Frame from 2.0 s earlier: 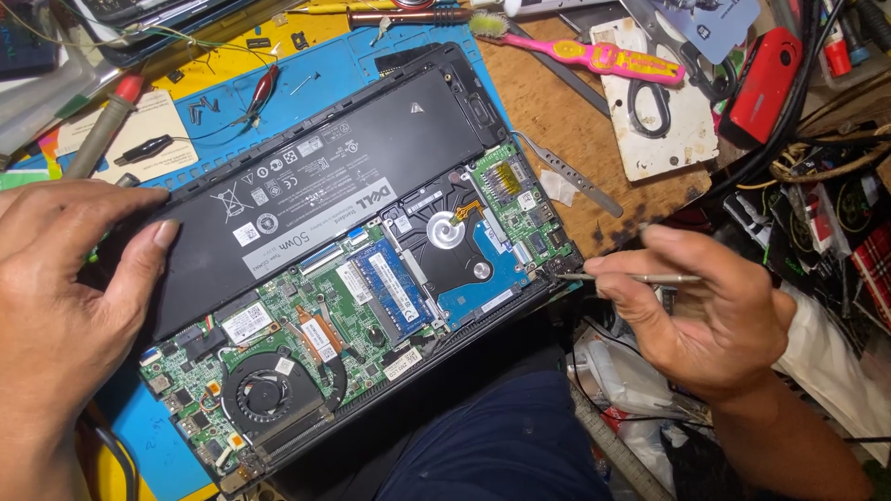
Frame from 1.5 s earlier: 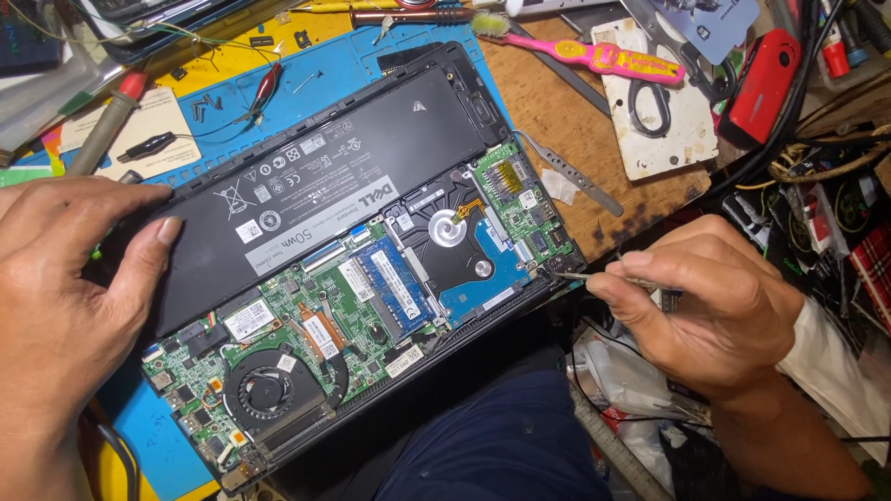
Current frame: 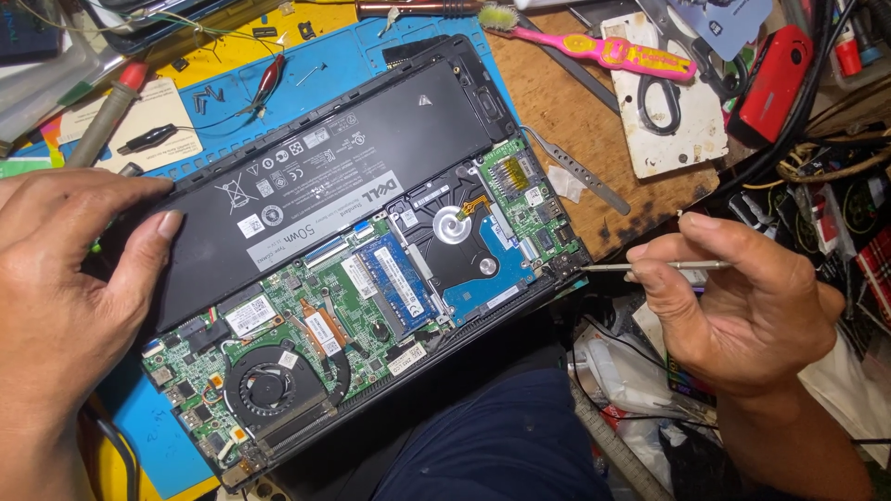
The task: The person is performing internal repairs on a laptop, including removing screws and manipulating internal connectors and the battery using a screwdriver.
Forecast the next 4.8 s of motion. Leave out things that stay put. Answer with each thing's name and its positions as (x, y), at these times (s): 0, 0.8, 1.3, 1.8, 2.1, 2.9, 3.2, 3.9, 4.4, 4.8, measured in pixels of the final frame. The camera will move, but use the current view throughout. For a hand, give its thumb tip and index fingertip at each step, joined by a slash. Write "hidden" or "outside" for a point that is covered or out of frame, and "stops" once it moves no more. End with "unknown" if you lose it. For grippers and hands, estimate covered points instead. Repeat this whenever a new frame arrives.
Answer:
right hand: (645, 257)/(705, 222) (644, 255)/(702, 223) (644, 256)/(707, 227) (646, 250)/(707, 221) (646, 259)/(704, 231) (642, 250)/(706, 223) (638, 272)/(688, 231) (636, 271)/(680, 259) (637, 275)/(676, 272) (628, 279)/(677, 268)

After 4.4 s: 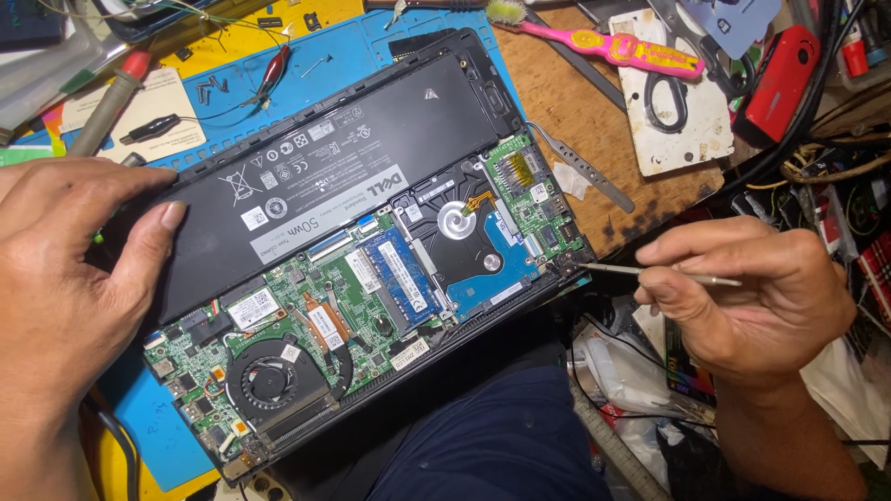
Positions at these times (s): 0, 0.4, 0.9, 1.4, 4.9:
opened Dell laptop: (365, 257) (366, 257) (366, 258) (358, 262) (269, 291)
thin metal screwdriver: (659, 274) (654, 277) (645, 274) (644, 242) hidden
black charger plug with cable: (104, 415) (104, 415) (104, 415) (104, 415) outside
left hand: (172, 196)/(162, 172) (177, 196)/(164, 172) (175, 194)/(164, 171) (173, 205)/(158, 176) outside
right hand: (645, 274)/(684, 272) (636, 278)/(685, 268) (636, 269)/(628, 257) (658, 224)/(650, 218) unknown

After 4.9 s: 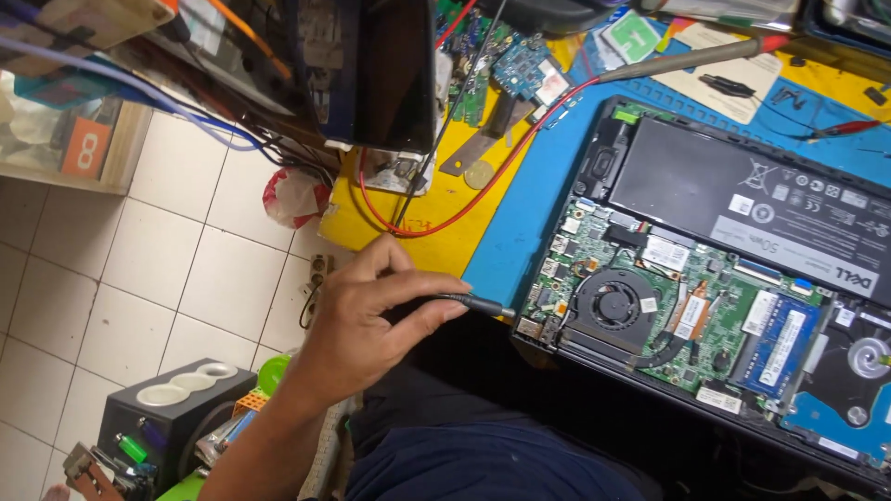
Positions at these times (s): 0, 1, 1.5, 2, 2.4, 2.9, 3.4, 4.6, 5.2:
opened Dell laptop: (738, 271) (738, 271) (738, 271) (779, 298) (846, 331) (834, 326) (847, 327) (841, 315) (688, 285)
black charger plug with cable: (480, 303) (484, 310) (492, 310) (504, 314) stops
left hand: (461, 306)/(465, 278) (458, 313)/(464, 290) (475, 311)/(482, 294) (489, 314)/(493, 300) (629, 240)/(614, 151) (642, 186)/(618, 112) (646, 182)/(622, 97) (704, 133)/(661, 101) (698, 164)/(655, 106)

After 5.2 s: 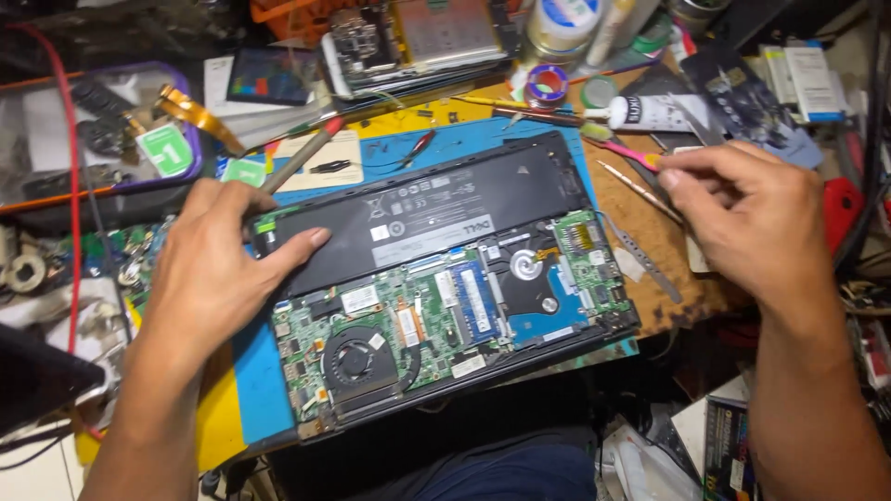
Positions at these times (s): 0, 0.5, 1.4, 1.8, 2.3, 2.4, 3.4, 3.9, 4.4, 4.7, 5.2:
opened Dell laptop: (443, 283) (449, 280) (441, 281) (433, 278) (419, 285) (416, 285) (395, 288) (396, 287) (433, 281) (443, 285) (441, 280)
left hand: (319, 236)/(272, 214) (347, 239)/(293, 201) (374, 250)/(359, 189) stops
right hand: (669, 172)/(661, 162) (634, 216)/(635, 191) (479, 144)/(480, 129) (458, 144)/(457, 130) (393, 269)/(405, 281) (390, 268)/(412, 284) (394, 287)/(416, 305) (422, 276)/(427, 275) (631, 236)/(631, 214) (638, 227)/(627, 209) (641, 190)/(625, 165)

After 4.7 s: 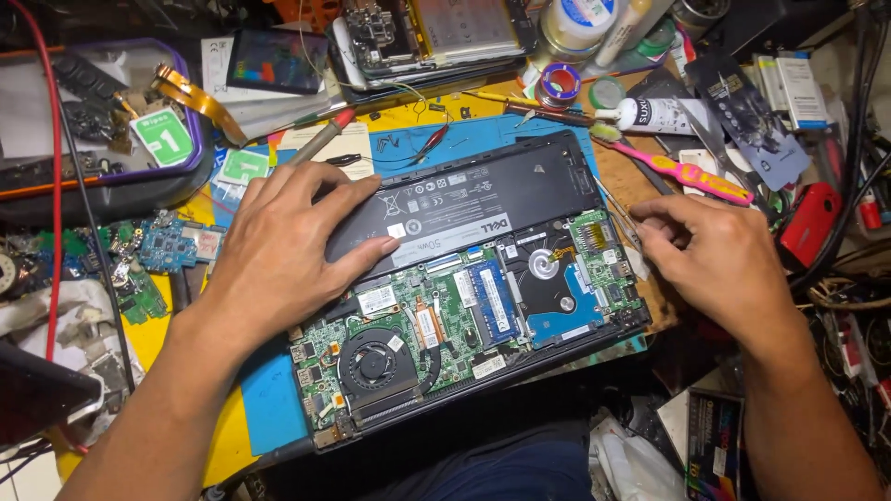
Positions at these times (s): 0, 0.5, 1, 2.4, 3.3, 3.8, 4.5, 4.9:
opened Dell laptop: (457, 285) (457, 281) (450, 284) (447, 282) (447, 282) (447, 283) (446, 280) (433, 283)
thin metal screwdriver: (620, 212) (634, 181) (491, 258) (454, 282) (436, 258) (438, 247) (453, 230) (372, 387)
left hand: (389, 246)/(376, 183) (390, 248)/(377, 186) (390, 248)/(372, 186) (390, 248)/(369, 190) (389, 247)/(368, 188) (395, 254)/(371, 186) (405, 264)/(397, 251) (392, 245)/(375, 245)
right hand: (649, 227)/(637, 209) (654, 191)/(637, 166) (488, 267)/(499, 248) (460, 282)/(463, 269) (417, 266)/(432, 249) (419, 263)/(423, 227) (436, 227)/(458, 215) (381, 400)/(364, 357)

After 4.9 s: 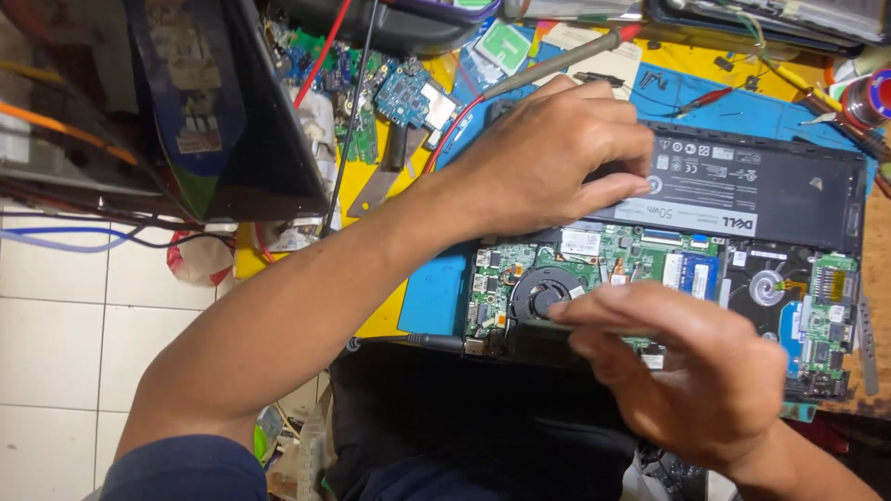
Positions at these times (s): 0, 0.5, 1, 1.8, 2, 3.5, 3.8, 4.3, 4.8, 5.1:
thin metal screwdriver: (599, 327) (521, 346) (532, 361) (515, 362) (524, 369) hidden hidden (528, 375) hidden hidden
left hand: (644, 190)/(624, 183) (643, 189)/(621, 181) (643, 189)/(621, 181) (713, 152)/(690, 143) (539, 169)/(525, 167) (522, 349)/(495, 353) (517, 362)/(505, 347) (495, 343)/(490, 336) (505, 340)/(474, 339) (504, 338)/(505, 324)
right hand: (581, 342)/(603, 293) (525, 365)/(547, 342) (509, 369)/(554, 363) (516, 383)/(522, 360) (531, 373)/(532, 360) (534, 378)/(512, 353) (510, 404)/(510, 346) (538, 378)/(542, 363) (593, 438)/(554, 403) (605, 439)/(569, 415)

